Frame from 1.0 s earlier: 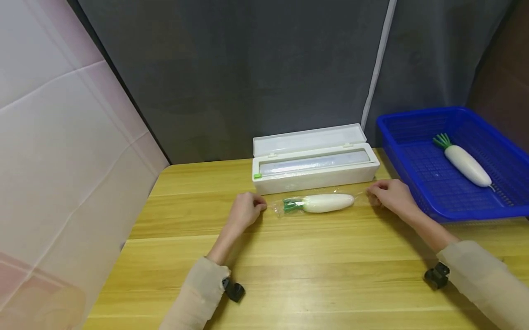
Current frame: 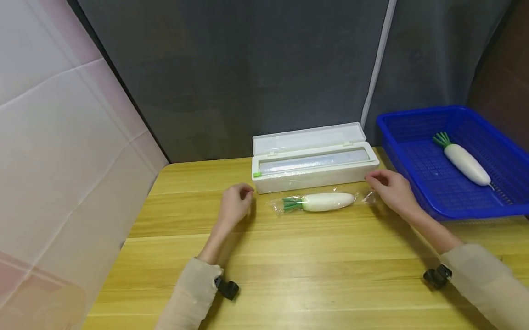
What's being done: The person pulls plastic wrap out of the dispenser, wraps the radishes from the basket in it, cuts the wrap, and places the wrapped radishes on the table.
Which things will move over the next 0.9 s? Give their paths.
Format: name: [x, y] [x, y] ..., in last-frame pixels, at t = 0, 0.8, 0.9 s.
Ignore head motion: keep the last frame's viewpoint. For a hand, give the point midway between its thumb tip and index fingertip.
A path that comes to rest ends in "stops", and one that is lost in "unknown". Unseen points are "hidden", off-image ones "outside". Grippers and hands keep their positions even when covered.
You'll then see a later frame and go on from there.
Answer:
left hand: [242, 192] [246, 174] unknown
right hand: [355, 176] [307, 162] unknown

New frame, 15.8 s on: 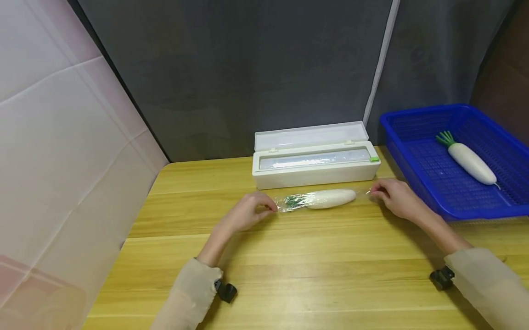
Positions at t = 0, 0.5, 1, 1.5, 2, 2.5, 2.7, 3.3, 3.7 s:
white radish with green top: [323, 199] [323, 199] [323, 199] [323, 199] [322, 198] [319, 202] [318, 195] [313, 180] hidden
sheet of clear plastic wrap: [322, 199] [322, 199] [321, 200] [321, 199] [321, 198] [317, 202] [316, 195] [310, 179] hidden
left hand: [264, 211] [264, 208] [267, 207] [270, 195] [281, 198] [280, 200] [279, 189] [287, 181] unknown
right hand: [360, 193] [355, 195] [354, 193] [345, 187] [324, 195] [322, 204] [321, 199] [313, 190] unknown

